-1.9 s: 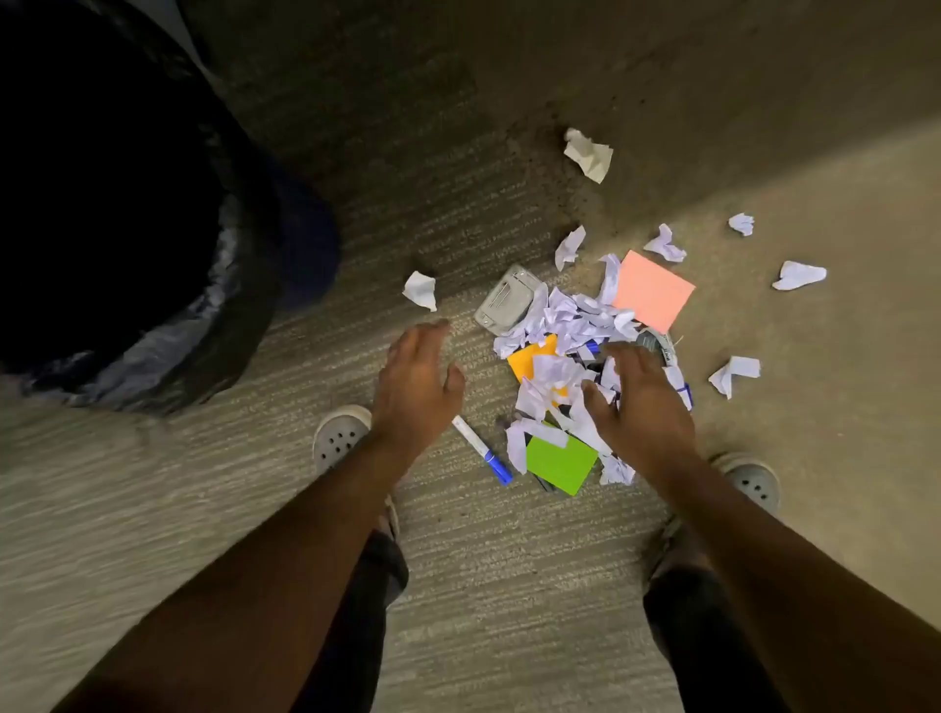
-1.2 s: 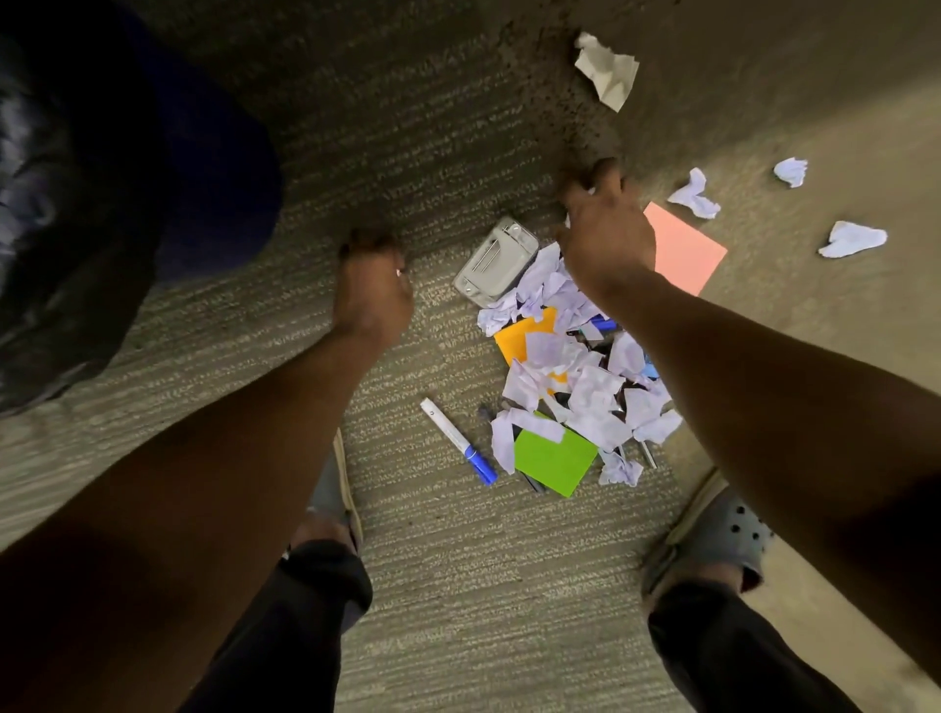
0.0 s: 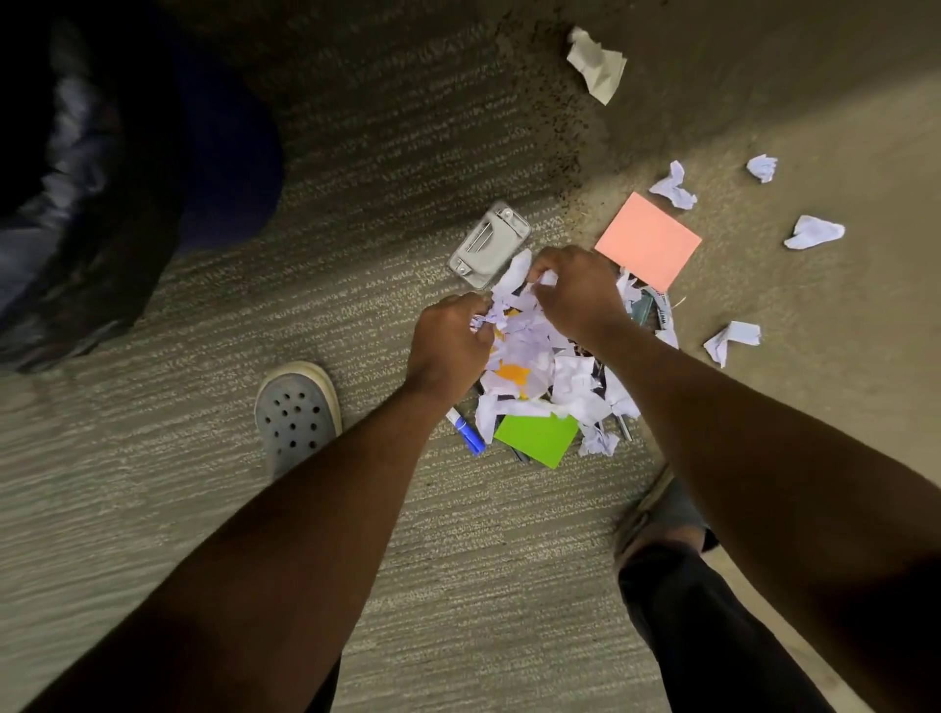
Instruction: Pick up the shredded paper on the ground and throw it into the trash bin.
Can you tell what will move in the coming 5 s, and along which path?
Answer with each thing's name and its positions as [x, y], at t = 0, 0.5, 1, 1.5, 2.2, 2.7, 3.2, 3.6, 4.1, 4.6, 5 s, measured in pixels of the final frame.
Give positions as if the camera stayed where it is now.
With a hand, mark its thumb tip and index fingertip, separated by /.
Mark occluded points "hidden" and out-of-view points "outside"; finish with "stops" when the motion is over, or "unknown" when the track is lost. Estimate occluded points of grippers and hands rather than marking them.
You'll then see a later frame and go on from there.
white paper scrap: [479, 320] [60, 204] outside hidden hidden hidden hidden hidden hidden hidden hidden
white paper scrap: [545, 278] [53, 25] outside hidden hidden hidden hidden hidden hidden hidden hidden
bunch of white paper scraps: hidden hidden hidden hidden [577, 324] [577, 324] [567, 345] [584, 301] hidden outside hidden
folded white paper scraps: hidden hidden hidden hidden hidden hidden [492, 383] [471, 350] outside outside hidden
left hand: [481, 327]/[481, 314] [122, 248]/[110, 223] outside outside [475, 381]/[465, 333] [502, 419]/[489, 366] [474, 384]/[491, 377] [450, 378]/[445, 354] outside outside outside
right hand: [543, 287]/[532, 281] [203, 151]/[193, 126] outside outside [577, 337]/[598, 312] [541, 398]/[516, 302] [588, 343]/[569, 317] [572, 307]/[596, 282] outside outside outside

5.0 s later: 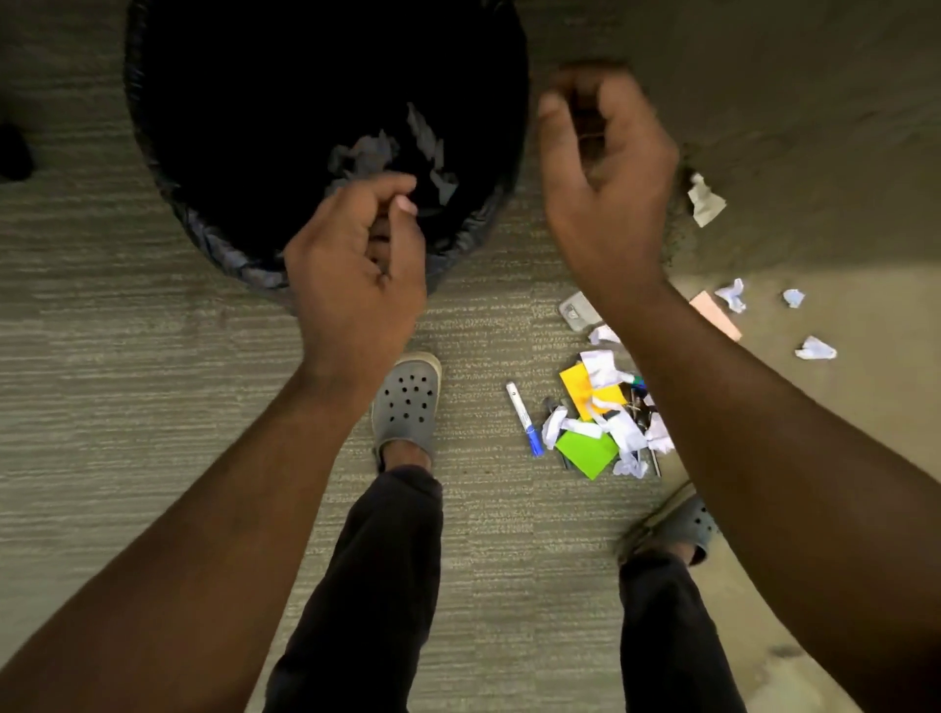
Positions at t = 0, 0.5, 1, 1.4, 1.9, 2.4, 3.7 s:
white paper scraps and strip: [600, 368] [600, 368] [600, 368] [604, 366] [602, 360] [596, 368] [264, 104]
bunch of white paper scraps: hidden [661, 433] [661, 433] [668, 414] [684, 419] [735, 422] [344, 100]
left hand: [393, 192]/[401, 180] [567, 410]/[561, 388] [559, 424]/[550, 404] [608, 395]/[610, 360] [596, 386]/[602, 381] [607, 377]/[616, 376] [253, 124]/[239, 82]
right hand: [559, 100]/[552, 100] [705, 417]/[703, 414] [636, 432]/[684, 431] [639, 412]/[689, 395] [676, 428]/[678, 416] [714, 425]/[723, 428] [321, 117]/[327, 65]

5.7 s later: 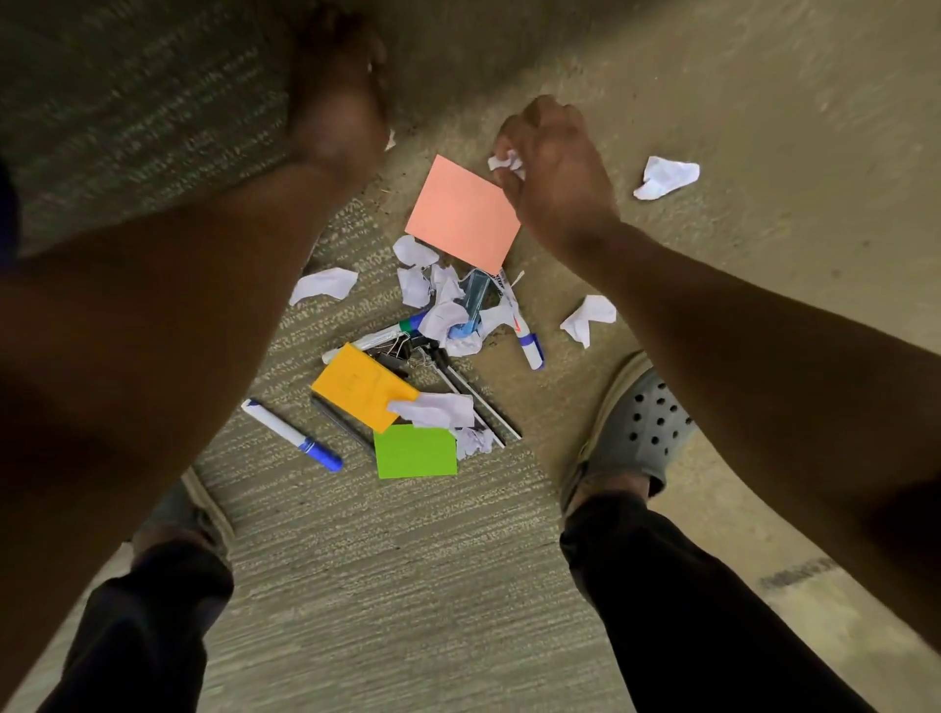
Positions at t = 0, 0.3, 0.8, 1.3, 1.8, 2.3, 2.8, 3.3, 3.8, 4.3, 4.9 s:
crumpled beige paper scrap: [388, 140] [399, 212] [381, 253] [361, 299] outside outside hidden hidden hidden hidden hidden
twisted white paper scrap: [506, 163] [657, 176] [664, 181] [615, 183] outside outside hidden hidden hidden hidden hidden
small crumpled white paper scrap: hidden [658, 176] [664, 181] [613, 183] outside hidden hidden hidden hidden hidden hidden
tapered white paper scrap: [666, 176] [665, 178] [664, 181] [612, 183] outside outside hidden hidden hidden hidden hidden
oblong white paper scrap: [324, 284] [324, 284] [324, 284] [324, 284] [324, 284] [324, 284] [324, 284] [324, 284] [324, 284] [335, 267] [417, 319]
left hand: [357, 78]/[367, 61] [380, 203]/[395, 193] [404, 249]/[408, 233] [312, 247]/[309, 238] outside outside unknown
right hand: [508, 160]/[503, 137] [656, 174]/[656, 158] [663, 190]/[660, 174] [593, 185]/[596, 180] outside unknown

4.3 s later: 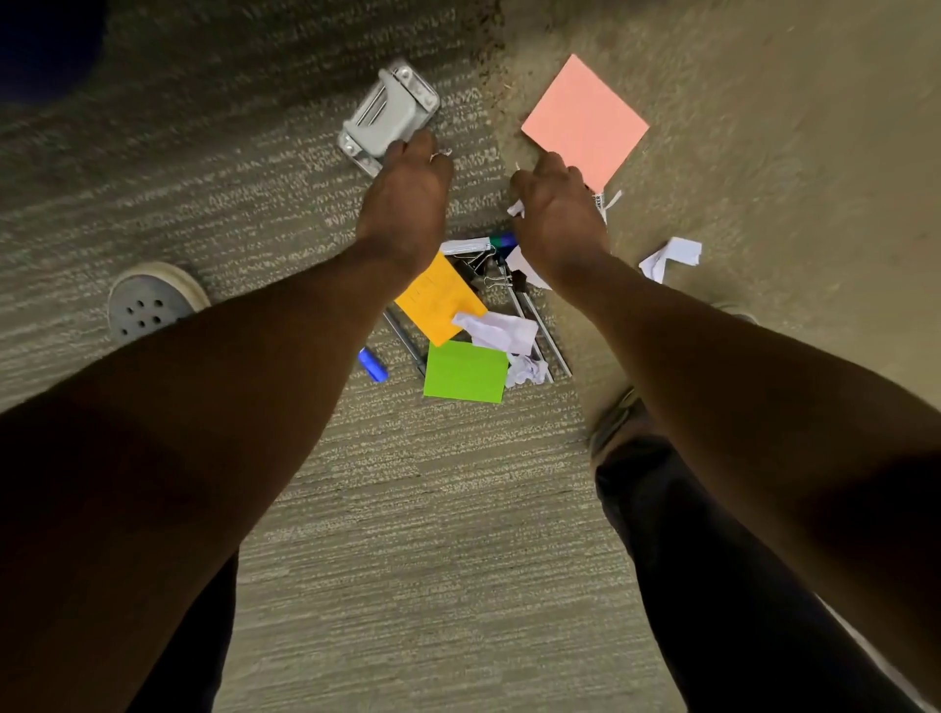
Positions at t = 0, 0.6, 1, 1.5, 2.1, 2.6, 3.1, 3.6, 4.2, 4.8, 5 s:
bent white paper strip: [670, 256] [670, 256] [656, 275] [590, 189] hidden hidden hidden hidden hidden hidden hidden
oblong white paper scrap: [443, 154] [521, 221] [535, 234] [320, 211] hidden hidden hidden hidden hidden hidden hidden
flat white paper scrap: [497, 331] [497, 331] [497, 331] [497, 331] [497, 331] [497, 331] [497, 331] [510, 335] [305, 125] hidden outside
crumpled white paper scrap: [526, 370] [526, 370] [526, 370] [526, 370] [526, 370] [526, 370] [526, 370] [513, 363] [466, 264] hidden hidden
left hand: [411, 195]/[432, 174] [543, 291]/[536, 224] [527, 245]/[525, 217] [348, 223]/[359, 192] unknown
right hand: [534, 203]/[523, 184] [687, 237]/[707, 206] [661, 283]/[674, 257] [601, 205]/[616, 201] unknown

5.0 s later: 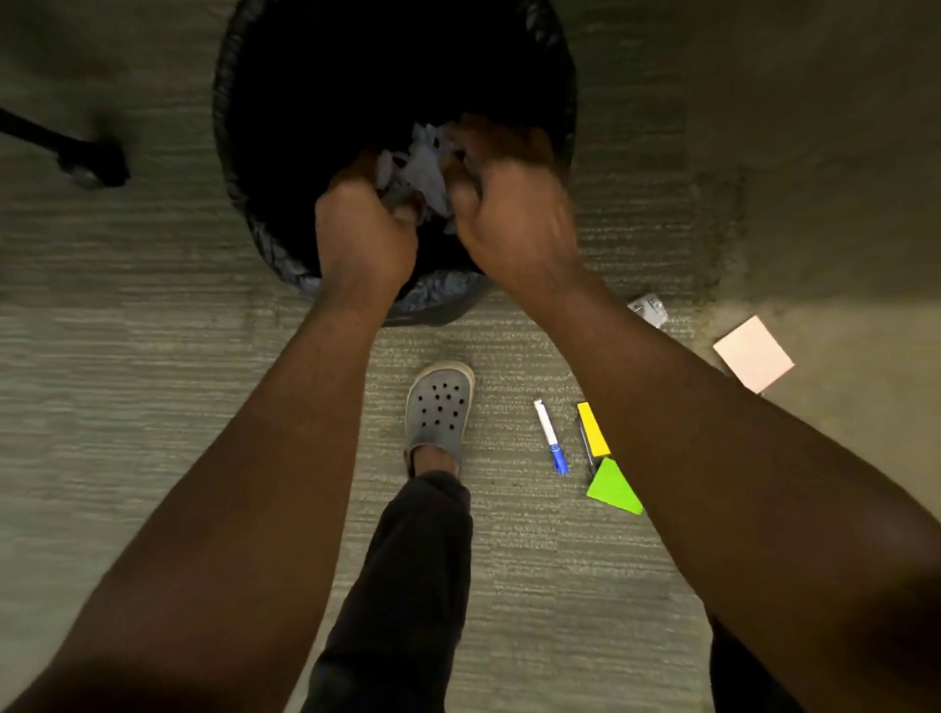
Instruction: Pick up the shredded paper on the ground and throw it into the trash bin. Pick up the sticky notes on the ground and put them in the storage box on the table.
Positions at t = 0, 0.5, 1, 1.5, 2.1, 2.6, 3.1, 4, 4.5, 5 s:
pink sticky note pad: [754, 354] [754, 354] [754, 354] [754, 354] [754, 354] [754, 354] [754, 354] [746, 349] [755, 348] [655, 394]
orange sticky note pad: [593, 429] [593, 429] [593, 429] [593, 429] [593, 429] hidden hidden [615, 425] [625, 418] [635, 396]
thin white paper strip: [737, 393] [737, 393] [737, 393] [733, 389] [682, 387] [499, 188] hidden hidden hidden hidden
small torn white paper scraps: [732, 423] [732, 423] [732, 423] [710, 436] [771, 414] [574, 172] hidden hidden hidden hidden
left hand: [407, 192]/[385, 158] [657, 317]/[661, 305] [711, 397]/[724, 383] [719, 386]/[724, 381] [660, 376]/[686, 371] [456, 182]/[470, 153] [397, 181]/[407, 171] [607, 434]/[597, 397] [611, 405]/[613, 398] [646, 369]/[657, 368]
right hand: [452, 161]/[452, 129] [711, 349]/[706, 344] [709, 448]/[738, 425] [716, 440]/[714, 425] [756, 417]/[772, 419] [582, 182]/[563, 173] [440, 178]/[443, 138] [751, 385]/[774, 365] [787, 360]/[790, 355] [700, 410]/[688, 413]

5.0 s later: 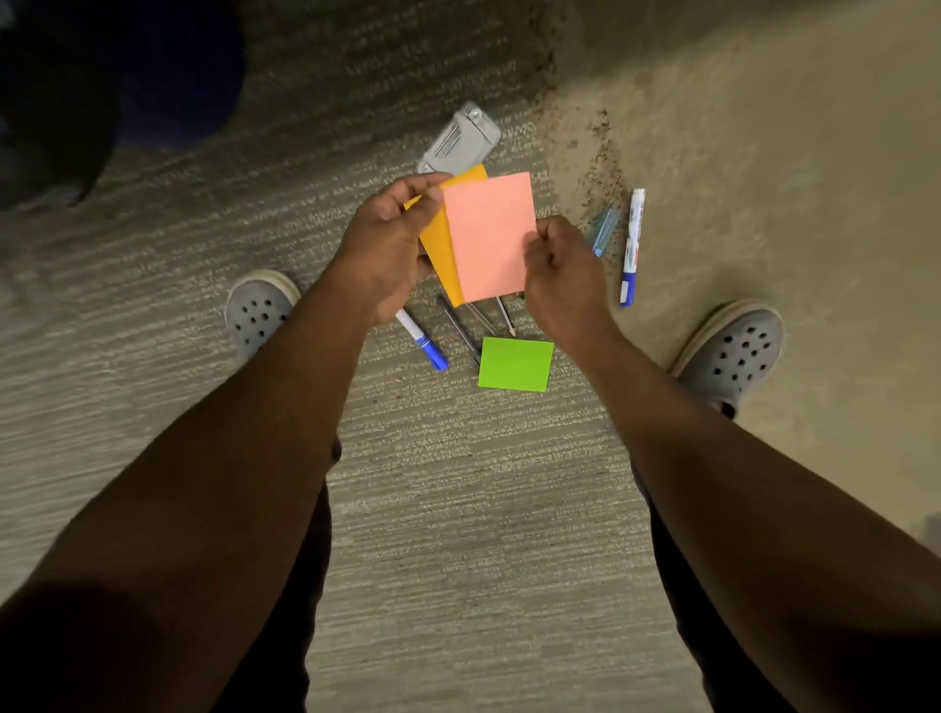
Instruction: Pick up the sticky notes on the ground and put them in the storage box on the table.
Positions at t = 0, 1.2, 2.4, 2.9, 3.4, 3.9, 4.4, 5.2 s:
pink sticky note pad: [491, 235] [324, 267] hidden hidden hidden hidden hidden hidden
orange sticky note pad: [441, 240] [265, 199] hidden hidden hidden hidden hidden hidden
left hand: [440, 195]/[451, 190] [291, 234]/[263, 200] unknown
right hand: [534, 235]/[528, 246] [492, 354]/[510, 349] unknown

